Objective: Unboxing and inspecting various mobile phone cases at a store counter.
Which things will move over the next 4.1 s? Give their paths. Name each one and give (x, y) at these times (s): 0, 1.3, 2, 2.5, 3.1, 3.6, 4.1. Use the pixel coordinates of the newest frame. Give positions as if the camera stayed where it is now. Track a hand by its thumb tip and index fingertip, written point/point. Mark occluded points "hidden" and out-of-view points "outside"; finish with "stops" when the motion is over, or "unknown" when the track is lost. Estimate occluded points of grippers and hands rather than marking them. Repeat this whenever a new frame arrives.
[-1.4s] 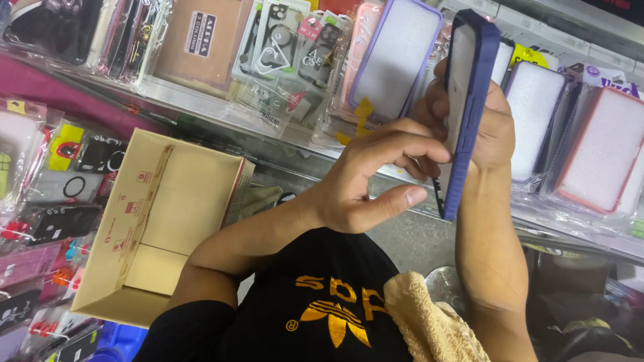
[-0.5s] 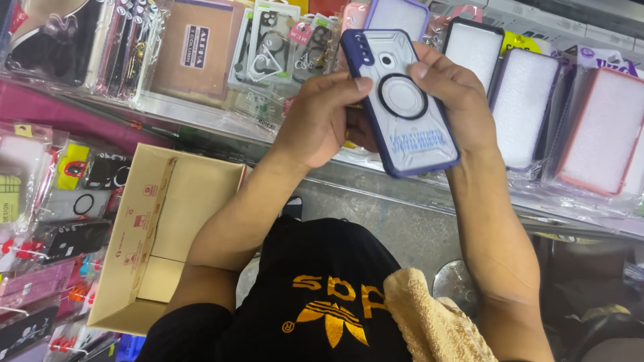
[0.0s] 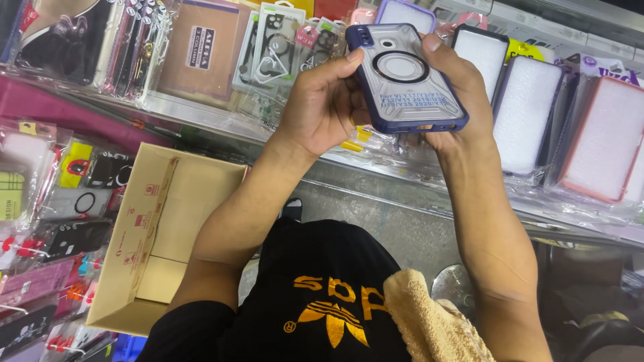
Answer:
navy-edged clear phone case with ring: (404, 78) (429, 81) (429, 105) (434, 109) (405, 108) (401, 105) (378, 144)
clear printed plastic packaging sleeve: (282, 78) (282, 78) (282, 78) (282, 78) (263, 97) (257, 106) (240, 79)
left hand: (351, 54)/(375, 61) (373, 111)/(385, 88) (269, 84)/(240, 51) (266, 100)/(234, 75) (239, 125)/(230, 122) (243, 162)/(231, 135) (242, 146)/(228, 83)
right hand: (436, 38)/(400, 41) (449, 135)/(460, 82) (465, 146)/(452, 117) (472, 151)/(459, 120) (443, 146)/(428, 122) (438, 143)/(423, 122) (401, 173)/(409, 160)

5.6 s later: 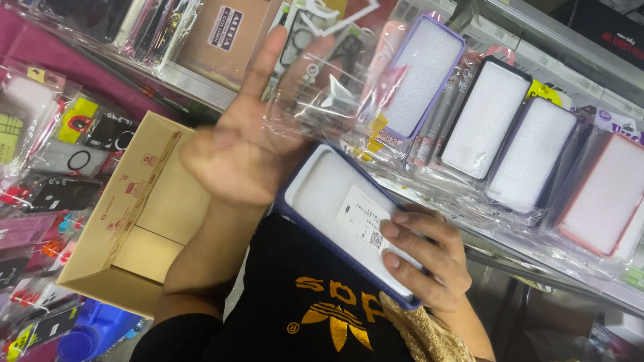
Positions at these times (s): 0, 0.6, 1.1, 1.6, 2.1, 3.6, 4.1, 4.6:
navy-edged clear phone case with ring: (352, 223) (383, 238) (521, 154) (418, 140) (445, 199) (375, 182) (379, 171) (364, 178)
clear printed plastic packaging sleeve: (332, 65) (472, 201) (422, 123) (389, 164) (321, 79) (298, 60) (303, 60) (285, 70)
left hand: (242, 149)/(275, 24) (334, 167)/(355, 165) (327, 132)/(340, 131) (303, 142)/(390, 165) (335, 149)/(372, 48) (319, 115)/(336, 31) (336, 116)/(349, 52) (284, 83)/outside
right hand: (376, 254)/(387, 253) (424, 258)/(429, 249) (517, 205)/(536, 146) (463, 186)/(468, 184) (472, 232)/(496, 216) (382, 224)/(394, 220) (375, 213)/(397, 207) (369, 219)/(379, 211)

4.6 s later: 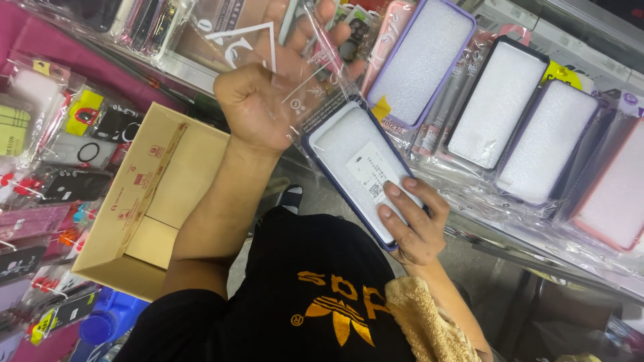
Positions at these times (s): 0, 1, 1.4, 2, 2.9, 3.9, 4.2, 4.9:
navy-edged clear phone case with ring: (362, 173) (356, 168) (346, 170) (346, 158) (340, 134) (402, 96) (406, 95) (393, 156)
clear printed plastic packaging sleeve: (277, 62) (274, 68) (278, 70) (299, 66) (317, 59) (359, 45) (373, 49) (307, 49)
left hand: (275, 75)/outside (270, 85)/outside (277, 84)/(311, 14) (261, 58)/(341, 47) (283, 66)/(363, 80) (382, 151)/(374, 147) (402, 149)/(386, 136) (370, 141)/(370, 147)
right hand: (367, 215)/(377, 207) (359, 217)/(371, 204) (352, 214)/(364, 204) (348, 204)/(362, 190) (357, 201)/(358, 197) (437, 189)/(436, 176) (424, 193)/(431, 188) (425, 201)/(421, 199)

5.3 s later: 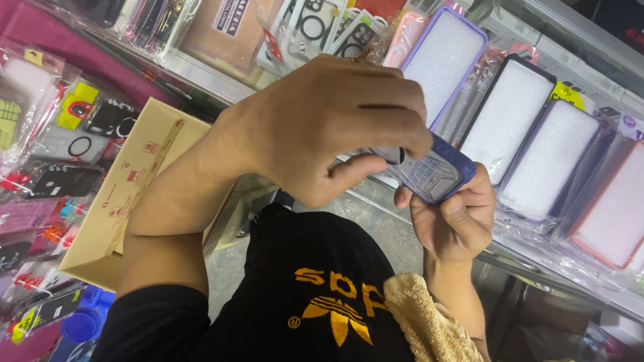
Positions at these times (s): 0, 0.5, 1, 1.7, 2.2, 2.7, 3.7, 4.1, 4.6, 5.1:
navy-edged clear phone case with ring: (418, 161) (408, 114) (330, 119) (339, 89) (340, 88) (353, 93) (340, 96) (344, 92) (341, 78) (358, 82)
clear printed plastic packaging sleeve: (302, 50) (387, 37) (321, 64) (336, 74) (340, 78) (354, 78) (340, 84) (344, 85) (341, 80) (358, 82)
left hand: (382, 161)/(399, 158) (370, 180)/(376, 169) (266, 29)/(351, 17) (338, 109)/(380, 64) (325, 102)/(372, 58) (305, 56)/(307, 50) (314, 92)/(378, 54) (311, 109)/(379, 60) (304, 105)/(380, 55) (330, 108)/(363, 67)
right hand: (456, 197)/(446, 185) (419, 211)/(429, 201) (358, 194)/(356, 188) (360, 176)/(371, 167) (351, 180)/(363, 175) (348, 183)/(353, 178) (346, 182)/(366, 179) (351, 178)/(367, 173) (390, 193)/(417, 168) (388, 173)/(412, 166)

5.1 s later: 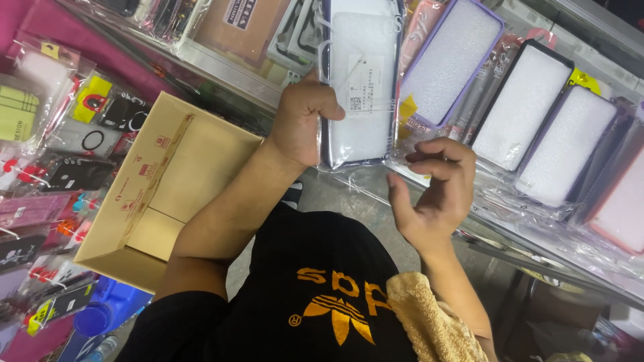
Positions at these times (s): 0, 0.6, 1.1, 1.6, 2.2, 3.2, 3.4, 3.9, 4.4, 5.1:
navy-edged clear phone case with ring: (360, 80) (363, 86) (369, 91) (370, 102) (346, 110) (393, 90) (390, 96) (409, 81) (412, 80) (421, 77)
clear printed plastic packaging sleeve: (360, 80) (363, 85) (369, 89) (371, 90) (347, 98) (394, 82) (392, 86) (410, 74) (413, 76) (421, 72)
left hand: (333, 107)/(365, 65) (330, 102)/(389, 72) (329, 108)/(376, 84) (318, 76)/(322, 55) (301, 68)/(303, 56) (362, 176)/(363, 163) (357, 163)/(356, 149) (366, 172)/(366, 160) (380, 174)/(366, 166) (376, 159)/(354, 123)
right hand: (391, 172)/(416, 165) (391, 172)/(394, 168) (410, 172)/(409, 155) (386, 176)/(410, 144) (370, 178)/(385, 135) (444, 177)/(419, 146) (401, 194)/(423, 153) (420, 186)/(427, 170) (438, 177)/(434, 177) (433, 154)/(456, 160)

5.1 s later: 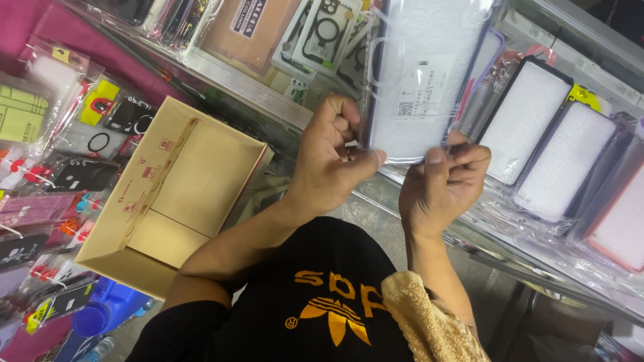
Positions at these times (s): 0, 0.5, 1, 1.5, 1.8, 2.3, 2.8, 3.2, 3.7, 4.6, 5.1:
navy-edged clear phone case with ring: (425, 75) (384, 76) (368, 83) (349, 76) (347, 78) (362, 78) (413, 81) (395, 81) (414, 90) (404, 100) (348, 136)
clear printed plastic packaging sleeve: (426, 70) (384, 71) (368, 76) (347, 73) (347, 74) (362, 75) (414, 76) (397, 76) (416, 82) (406, 90) (346, 120)
left hand: (380, 155)/(358, 120) (372, 152)/(374, 130) (362, 158)/(368, 140) (357, 151)/(363, 129) (352, 151)/(361, 123) (353, 159)/(366, 135) (360, 156)/(370, 128) (384, 153)/(367, 110) (362, 152)/(383, 128) (358, 146)/(371, 124) (293, 82)/(296, 66)
right hand: (435, 152)/(458, 158) (389, 148)/(415, 125) (463, 129)/(436, 123) (433, 141)/(424, 147) (430, 154)/(420, 149) (427, 156)/(423, 153) (431, 144)/(414, 158) (408, 155)/(398, 153) (427, 160)/(412, 162) (423, 168)/(408, 174) (382, 186)/(372, 180)

